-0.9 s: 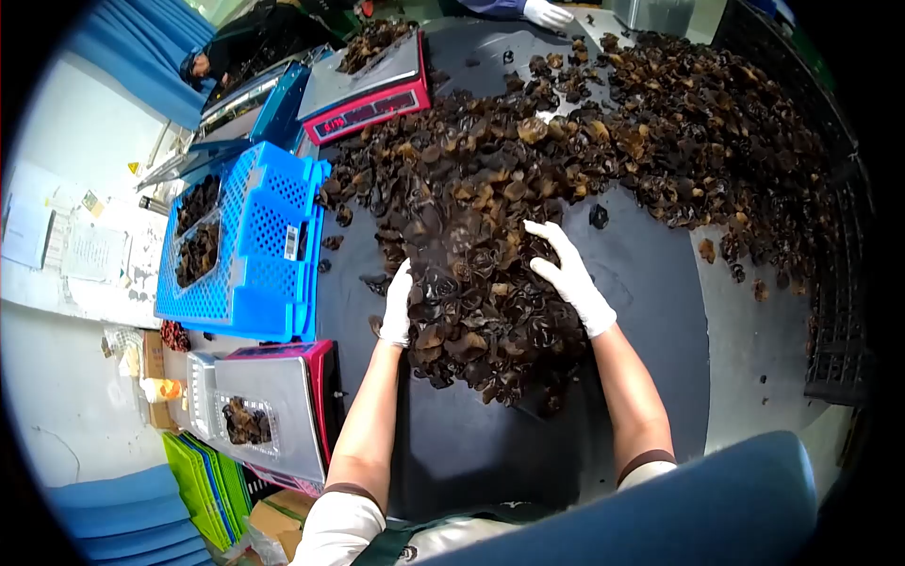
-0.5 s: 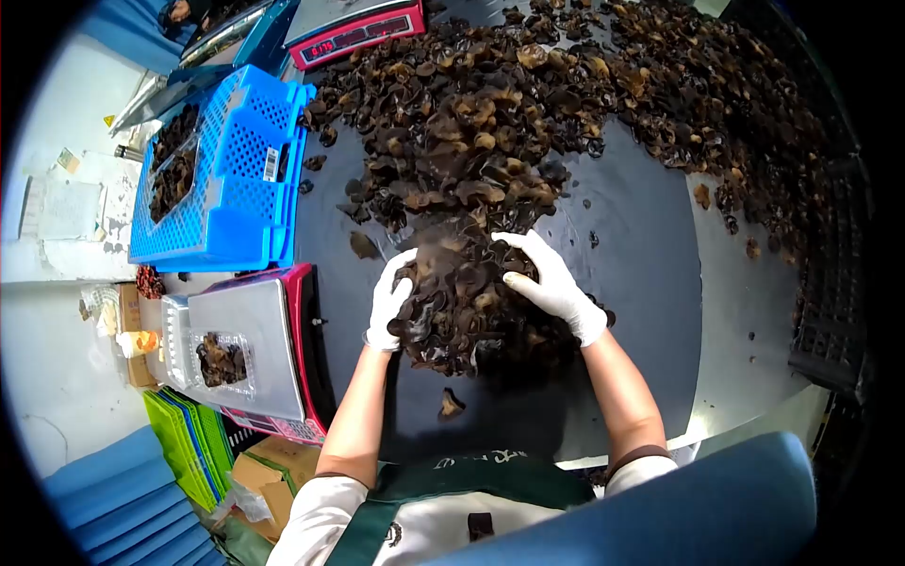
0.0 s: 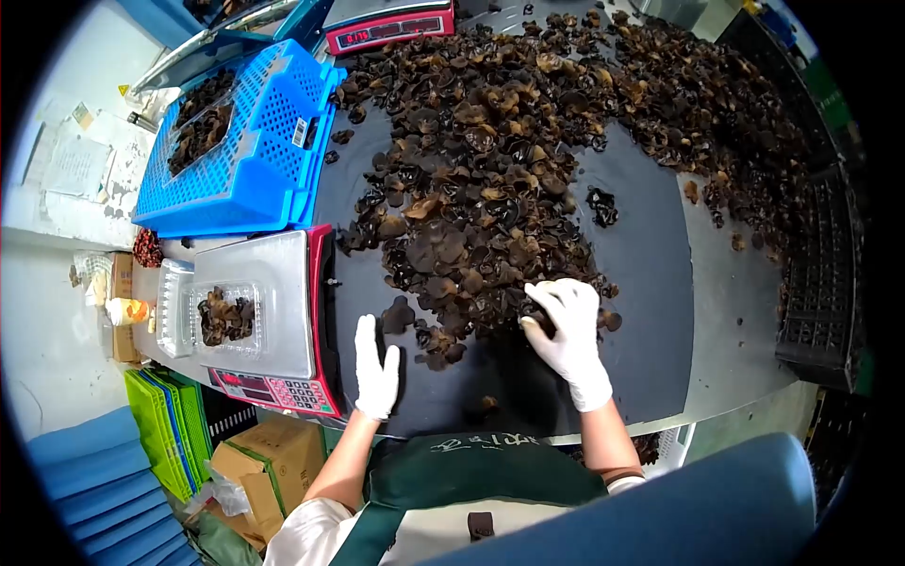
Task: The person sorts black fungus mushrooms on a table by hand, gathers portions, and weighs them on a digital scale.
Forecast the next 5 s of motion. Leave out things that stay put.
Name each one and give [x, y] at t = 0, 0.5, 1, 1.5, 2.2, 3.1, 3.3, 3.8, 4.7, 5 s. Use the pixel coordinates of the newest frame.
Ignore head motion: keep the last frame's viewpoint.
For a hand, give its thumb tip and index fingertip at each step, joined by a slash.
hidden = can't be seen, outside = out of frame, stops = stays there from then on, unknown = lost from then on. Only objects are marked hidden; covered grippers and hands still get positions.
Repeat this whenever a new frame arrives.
handful of black fungus: hidden hidden hidden hidden hidden [418, 361] [420, 375] [428, 389] [436, 395] [436, 395]
small dark fungus scrap: [537, 311] [583, 364] hidden hidden hidden hidden hidden hidden hidden hidden
brown fungus piece: hidden hidden hidden hidden hidden hidden hidden hidden [507, 379] [520, 391]
left hand: [392, 347]/[370, 315] [404, 355]/[385, 326] [441, 283]/[444, 273] [445, 323]/[442, 303] [472, 332]/[479, 306] [398, 356]/[388, 330] [400, 392]/[402, 370] [414, 383]/[417, 366] [393, 383]/[388, 364] [414, 390]/[409, 380]
right hand: [534, 318]/[535, 288] [598, 363]/[592, 351] [645, 434]/[649, 435] [627, 421]/[632, 406] [612, 418]/[619, 404] [440, 386]/[449, 348] [426, 429]/[422, 404] [433, 420]/[442, 390] [516, 375]/[506, 362] [522, 393]/[507, 376]

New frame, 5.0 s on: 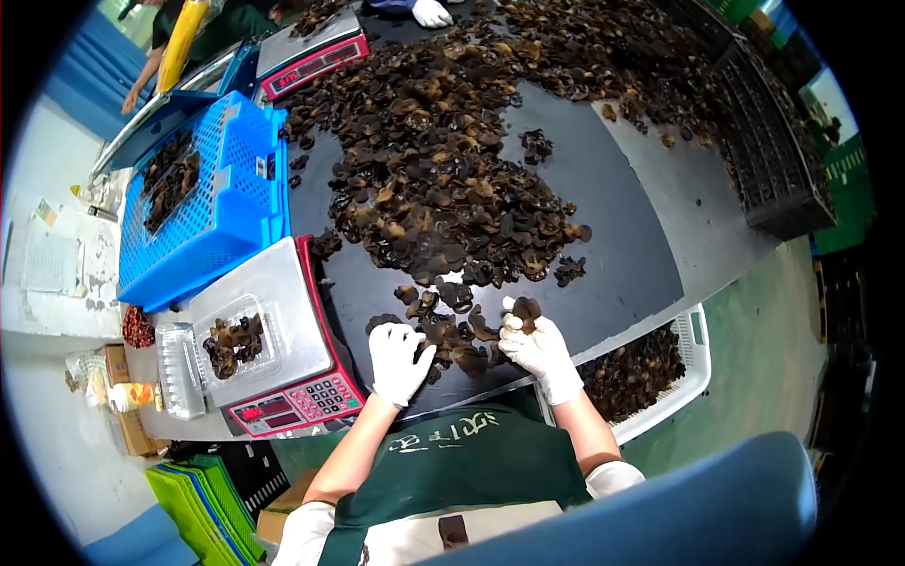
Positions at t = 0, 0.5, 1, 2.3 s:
handful of black fungus: [455, 341] [455, 341] [433, 349] [203, 354]
brown fungus piece: [526, 311] [591, 337] hidden hidden
left hand: [430, 349]/[422, 340] [403, 321]/[398, 309] [431, 362]/[420, 329] [186, 340]/[197, 329]
right hand: [528, 312]/[508, 302] [606, 331]/[579, 316] [445, 395]/[438, 336] [228, 375]/[196, 330]

